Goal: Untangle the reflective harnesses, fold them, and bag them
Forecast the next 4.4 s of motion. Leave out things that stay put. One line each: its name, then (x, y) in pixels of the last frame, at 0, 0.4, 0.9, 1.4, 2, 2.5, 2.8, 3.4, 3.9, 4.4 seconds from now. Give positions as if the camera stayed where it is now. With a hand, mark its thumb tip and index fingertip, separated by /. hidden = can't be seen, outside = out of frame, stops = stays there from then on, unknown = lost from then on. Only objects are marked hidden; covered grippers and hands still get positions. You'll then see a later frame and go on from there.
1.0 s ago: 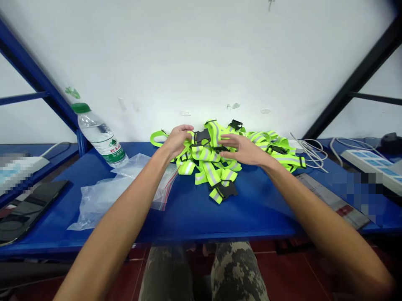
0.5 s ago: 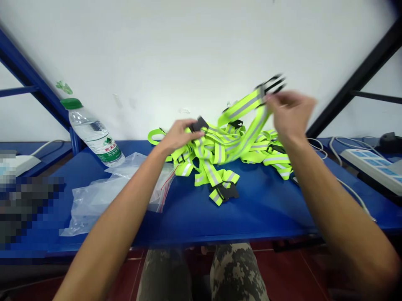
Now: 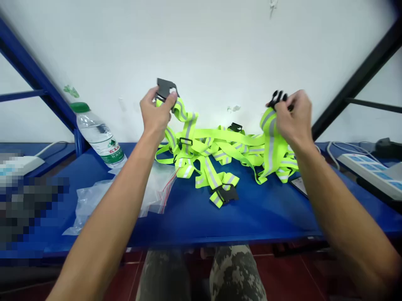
neon reflective harness: (220, 140) (215, 161) (215, 160) (217, 162) (233, 154) (230, 146) (241, 128) (240, 117) (237, 51) (211, 163)
left hand: (180, 90)/(172, 91) (219, 150)/(216, 151) (214, 150)/(212, 149) (219, 154)/(215, 148) (199, 140)/(186, 141) (183, 125)/(168, 121) (178, 110)/(170, 95) (180, 114)/(173, 102) (165, 53)/(153, 48) (178, 184)/(181, 164)
right hand: (279, 105)/(283, 105) (224, 154)/(226, 154) (222, 165)/(228, 159) (218, 171)/(217, 156) (262, 153)/(280, 152) (279, 150)/(303, 149) (308, 120)/(308, 107) (302, 85)/(308, 72) (295, 46)/(315, 28) (261, 177)/(254, 171)

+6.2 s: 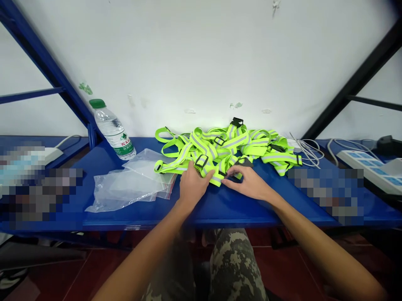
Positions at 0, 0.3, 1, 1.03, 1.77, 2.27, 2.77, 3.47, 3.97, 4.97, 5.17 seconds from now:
neon reflective harness: (200, 159) (200, 161) (201, 152) (202, 150) (175, 140) (159, 137) (160, 138) (201, 155) (205, 158) (200, 159) (198, 161)
tangled neon reflective harness: hidden hidden hidden hidden (219, 153) (217, 147) (250, 98) (246, 142) stops
right hand: (223, 181)/(227, 177) (217, 178)/(226, 170) (219, 169)/(218, 166) (215, 173)/(213, 169) (199, 166)/(191, 150) (211, 140)/(205, 139) (296, 56)/(284, 52) (231, 151)/(229, 141) (237, 164)/(233, 154) (222, 177)/(216, 173) (221, 179)/(212, 173)

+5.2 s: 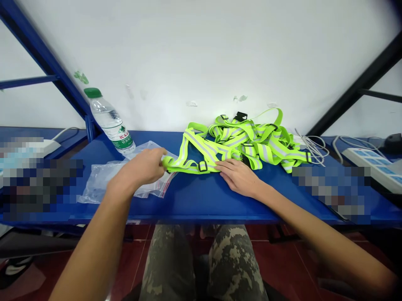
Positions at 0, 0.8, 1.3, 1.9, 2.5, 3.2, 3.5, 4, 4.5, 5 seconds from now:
neon reflective harness: (200, 156) (204, 150) (208, 153) (205, 153) (205, 153) (204, 151) (201, 149) (206, 151) stops
left hand: (167, 165)/(169, 158) (210, 166)/(215, 159) (212, 176)/(219, 170) (218, 184)/(218, 176) (218, 182)/(217, 172) (218, 175)/(214, 166) (216, 170)/(204, 167) (206, 156)/(206, 155) (207, 155)/(203, 159) (205, 152)/(201, 160)
right hand: (222, 174)/(214, 168) (218, 179)/(207, 175) (234, 153)/(234, 153) (209, 130)/(211, 137) (214, 152)/(212, 159) (222, 173)/(214, 166) (218, 170)/(212, 167) (214, 165)/(210, 161) (210, 175)/(206, 166) (213, 160)/(209, 161)

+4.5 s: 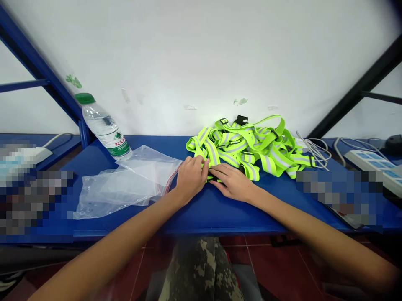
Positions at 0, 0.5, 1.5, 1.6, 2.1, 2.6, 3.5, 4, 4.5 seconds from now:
neon reflective harness: (205, 157) (207, 159) (208, 169) (209, 169) (208, 164) (211, 165) (210, 167) (213, 169) (213, 175)
left hand: (208, 162)/(204, 166) (206, 158)/(202, 166) (203, 160)/(200, 158) (204, 158)/(201, 159) (217, 172)/(205, 165) (210, 158)/(204, 159) (207, 155)/(204, 161) (207, 152)/(206, 161) (210, 155)/(206, 159)
right hand: (212, 183)/(207, 174) (215, 167)/(210, 167) (210, 193)/(209, 174) (211, 189)/(209, 176) (214, 178)/(212, 173) (215, 166)/(208, 163) (213, 182)/(209, 172) (215, 160)/(212, 159) (213, 176)/(216, 171)

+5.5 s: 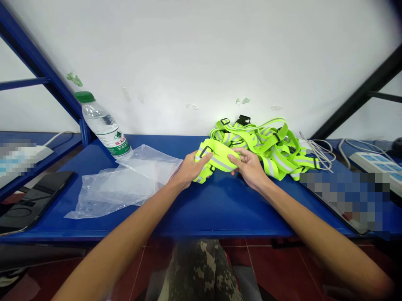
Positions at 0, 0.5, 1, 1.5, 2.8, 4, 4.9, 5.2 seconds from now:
neon reflective harness: (215, 159) (216, 159) (214, 168) (218, 176) (213, 172) (220, 161) (225, 158) (223, 163)
clear zip plastic bag: (151, 166) (151, 166) (151, 166) (151, 166) (155, 161) (183, 151) stops
left hand: (215, 153)/(212, 158) (209, 145)/(214, 154) (216, 154)/(222, 161) (225, 165)/(222, 161) (180, 172)/(173, 160) (201, 162)/(202, 157) (205, 165)/(207, 156) (202, 162)/(203, 150)
right hand: (227, 156)/(227, 154) (230, 161)/(226, 161) (222, 168)/(221, 164) (225, 177)/(220, 166) (217, 171)/(218, 163) (225, 159)/(225, 153) (230, 154)/(230, 150) (227, 158)/(227, 155)

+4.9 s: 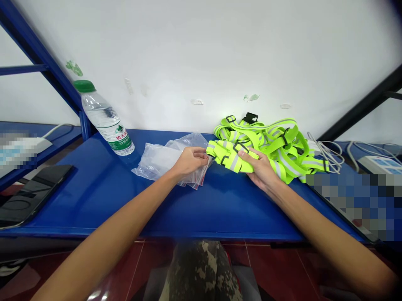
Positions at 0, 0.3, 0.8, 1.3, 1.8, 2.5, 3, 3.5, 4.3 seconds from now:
neon reflective harness: (231, 157) (229, 162) (229, 164) (229, 165) (228, 170) (233, 163) (230, 162) (224, 164) (225, 159)
clear zip plastic bag: (188, 149) (186, 149) (183, 134) (193, 130) (198, 133) (192, 141) (195, 138) (197, 141) (213, 148)
left hand: (209, 163)/(211, 154) (207, 161)/(207, 148) (208, 153)/(211, 142) (206, 151)/(214, 154) (209, 154)/(216, 159) (212, 156)/(217, 152) (221, 161)/(226, 160) (227, 164)/(231, 163) (229, 174)/(229, 162)
right hand: (238, 153)/(237, 149) (235, 157)/(233, 154) (229, 164)/(231, 156) (229, 167)/(232, 156) (227, 173)/(219, 162) (235, 162)/(231, 154) (232, 160)/(235, 148) (223, 168)/(228, 157) (233, 158)/(237, 153)

